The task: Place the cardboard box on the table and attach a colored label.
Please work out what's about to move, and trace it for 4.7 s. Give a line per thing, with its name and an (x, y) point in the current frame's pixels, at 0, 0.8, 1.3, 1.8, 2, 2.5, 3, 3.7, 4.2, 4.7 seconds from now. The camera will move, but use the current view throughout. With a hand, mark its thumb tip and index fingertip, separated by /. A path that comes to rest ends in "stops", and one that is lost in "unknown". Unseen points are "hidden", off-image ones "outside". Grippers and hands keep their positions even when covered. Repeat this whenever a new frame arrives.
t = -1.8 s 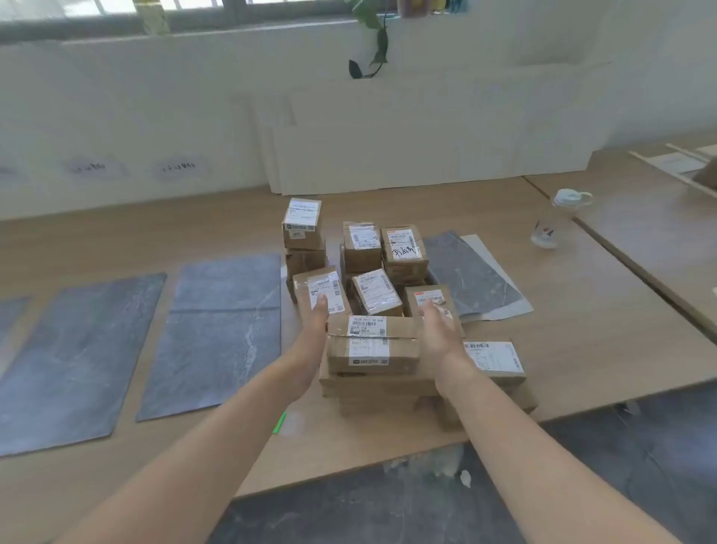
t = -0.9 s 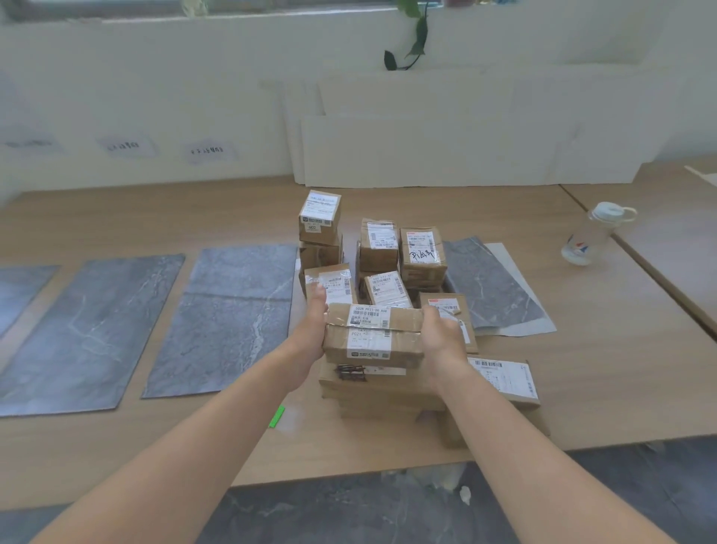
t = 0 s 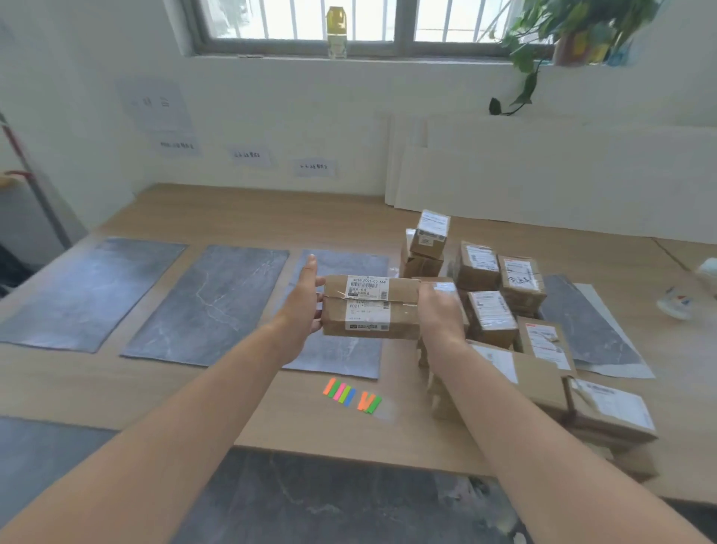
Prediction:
small taped cardboard box: (372, 306) (211, 321) (184, 331) (168, 355) (173, 367) (184, 383) stops
left hand: (313, 256)/(336, 277) (120, 279)/(161, 297) (102, 293)/(136, 309) (107, 314)/(133, 334) (119, 328)/(139, 346) (135, 348)/(154, 363) (143, 338)/(160, 349) (249, 337)/(260, 351) (308, 360)/(315, 375) (328, 376)/(333, 378)
right hand: (425, 287)/(411, 308) (252, 303)/(241, 317) (219, 313)/(213, 323) (191, 343)/(180, 355) (192, 354)/(182, 366) (199, 374)/(188, 383) (213, 370)/(206, 374) (291, 382)/(291, 380) (337, 406)/(343, 394) (348, 405)/(350, 389)

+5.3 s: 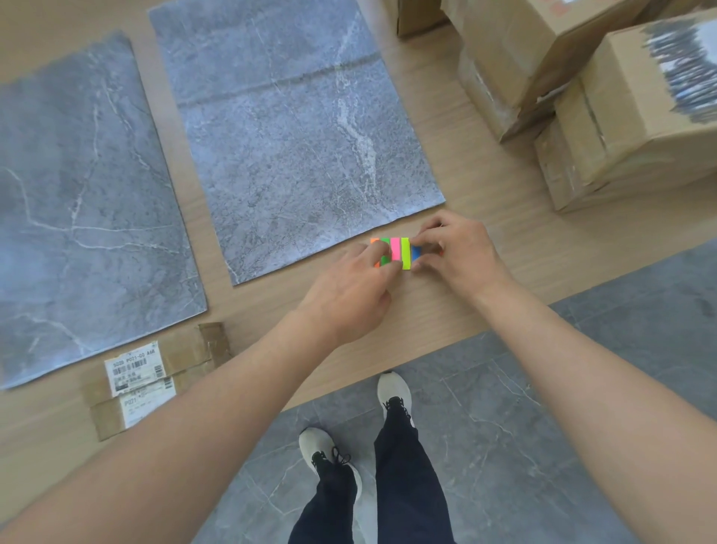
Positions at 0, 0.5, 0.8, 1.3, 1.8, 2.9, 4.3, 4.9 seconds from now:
small taped cardboard box: (155, 378) (155, 378) (155, 378) (155, 378) (155, 378) (155, 378) (140, 390) (63, 392)
blue sticky tab: (416, 255) (416, 252) (417, 251) (422, 214) (311, 271) (192, 427) (184, 413) (120, 415)
left hand: (379, 288)/(391, 271) (386, 297)/(411, 263) (390, 300)/(415, 263) (403, 294)/(414, 262) (319, 276)/(313, 281) (190, 421)/(199, 430) (51, 444)/(81, 438) outside
right hand: (414, 272)/(412, 245) (424, 257)/(422, 255) (430, 245)/(424, 244) (443, 214)/(439, 212) (334, 274)/(332, 268) (205, 402)/(191, 396) (175, 382)/(197, 356) (133, 360)/(140, 352)

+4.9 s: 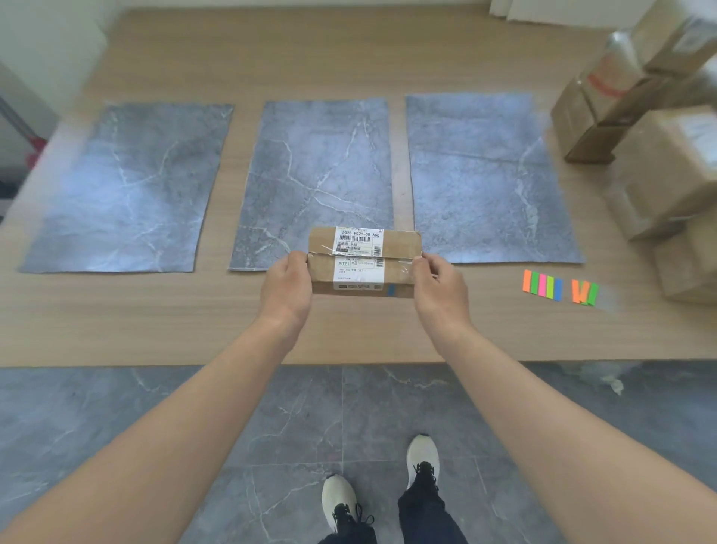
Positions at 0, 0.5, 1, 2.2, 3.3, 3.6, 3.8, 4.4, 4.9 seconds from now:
small taped cardboard box: (364, 261) (425, 155) (449, 113) (446, 103) (443, 109) stops
blue sticky tab: (391, 289) (463, 174) (486, 112) (470, 98) hidden hidden hidden hidden hidden
left hand: (299, 257)/(315, 267) (369, 129)/(384, 150) (410, 98)/(427, 105) (427, 75)/(421, 84) (642, 26)/(611, 52) outside outside outside outside
right hand: (421, 257)/(407, 260) (493, 140)/(482, 148) (506, 80)/(490, 90) (482, 86)/(493, 90) (702, 53)/(669, 56) outside outside outside outside

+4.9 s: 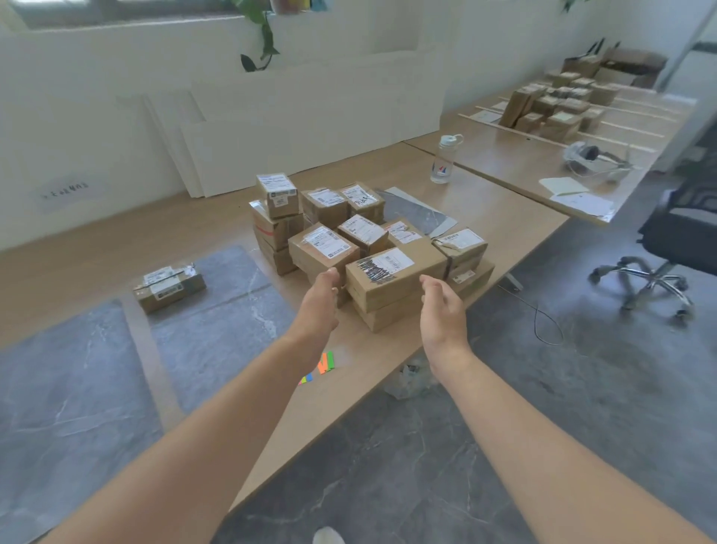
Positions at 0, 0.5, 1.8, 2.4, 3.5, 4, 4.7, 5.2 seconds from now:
long cardboard box with scribbled label: (397, 273) (397, 273) (399, 268) (383, 253) (220, 336) (192, 419) (181, 464) (189, 456)
left hand: (334, 272)/(347, 275) (357, 237)/(365, 249) (354, 261)/(372, 264) (334, 247)/(353, 251) (114, 360)/(152, 353) (89, 468)/(123, 456) (81, 520)/(112, 499) (102, 455)/(116, 445)
right hand: (430, 279)/(415, 274) (444, 243)/(435, 242) (444, 240)/(442, 257) (431, 222)/(431, 234) (283, 296)/(285, 304) (257, 364)/(259, 374) (248, 417)/(248, 424) (266, 403)/(264, 405)

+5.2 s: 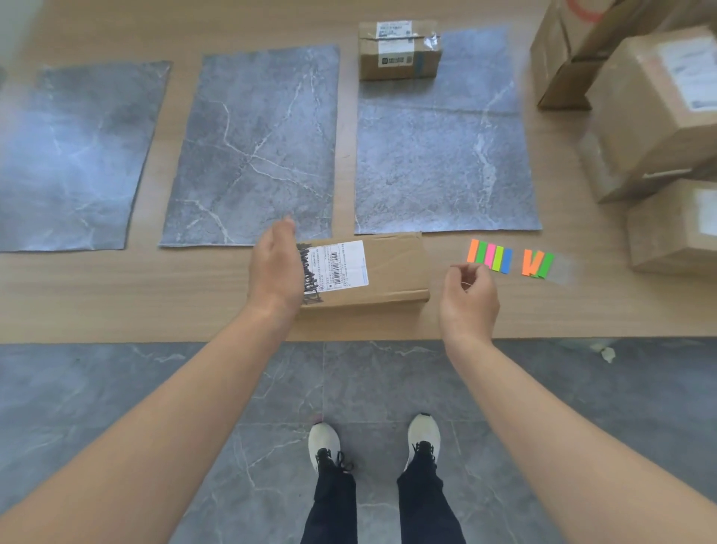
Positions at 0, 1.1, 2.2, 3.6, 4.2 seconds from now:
blue sticky tab: hidden (506, 260) (505, 263) (513, 259) (544, 227)
left hand: (287, 221)/(299, 215) (501, 212)/(508, 226) (514, 226)/(516, 234) (514, 292)/(524, 263) (519, 257)/(515, 251)
right hand: (457, 272)/(452, 273) (497, 270)/(504, 258) (502, 260)/(506, 251) (516, 261)/(524, 258) (551, 230)/(551, 232)

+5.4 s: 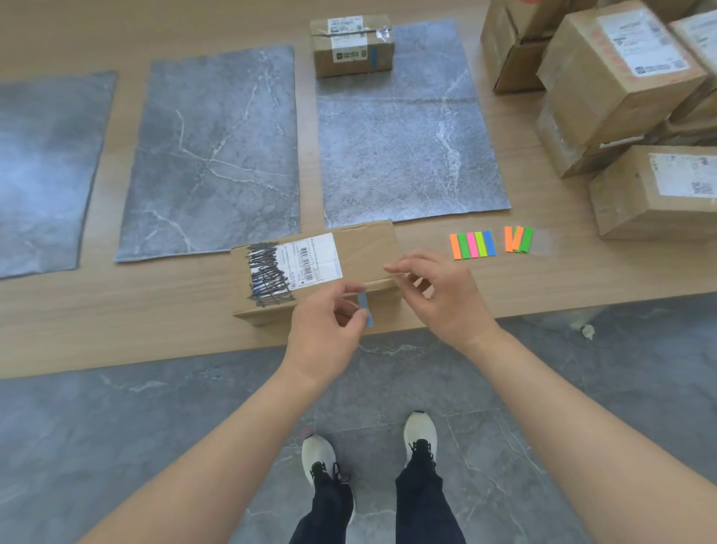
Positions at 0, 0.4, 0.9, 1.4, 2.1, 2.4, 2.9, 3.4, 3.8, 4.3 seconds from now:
long cardboard box with scribbled label: (316, 269) (316, 269) (316, 269) (316, 269) (314, 269) (303, 260) (287, 174) (353, 78) (369, 62) (373, 59)
blue sticky tab: (365, 308) (361, 313) (355, 305) (359, 299) (352, 301) (336, 295) (323, 210) (390, 95) (401, 71) (401, 68)
left hand: (365, 311)/(369, 292) (361, 317)/(355, 276) (357, 309)/(348, 268) (301, 332)/(281, 320) (208, 285)/(242, 278) (187, 268)/(232, 264) (144, 159)/(204, 176) (256, 59)/(295, 61) (292, 47)/(325, 39) (304, 48)/(331, 36)
right hand: (400, 279)/(389, 269) (375, 296)/(374, 285) (363, 301)/(380, 288) (361, 302)/(380, 282) (392, 250)/(384, 264) (382, 241)/(379, 261) (386, 158)/(377, 187) (428, 67)/(421, 80) (433, 42)/(424, 68) (436, 50)/(427, 54)

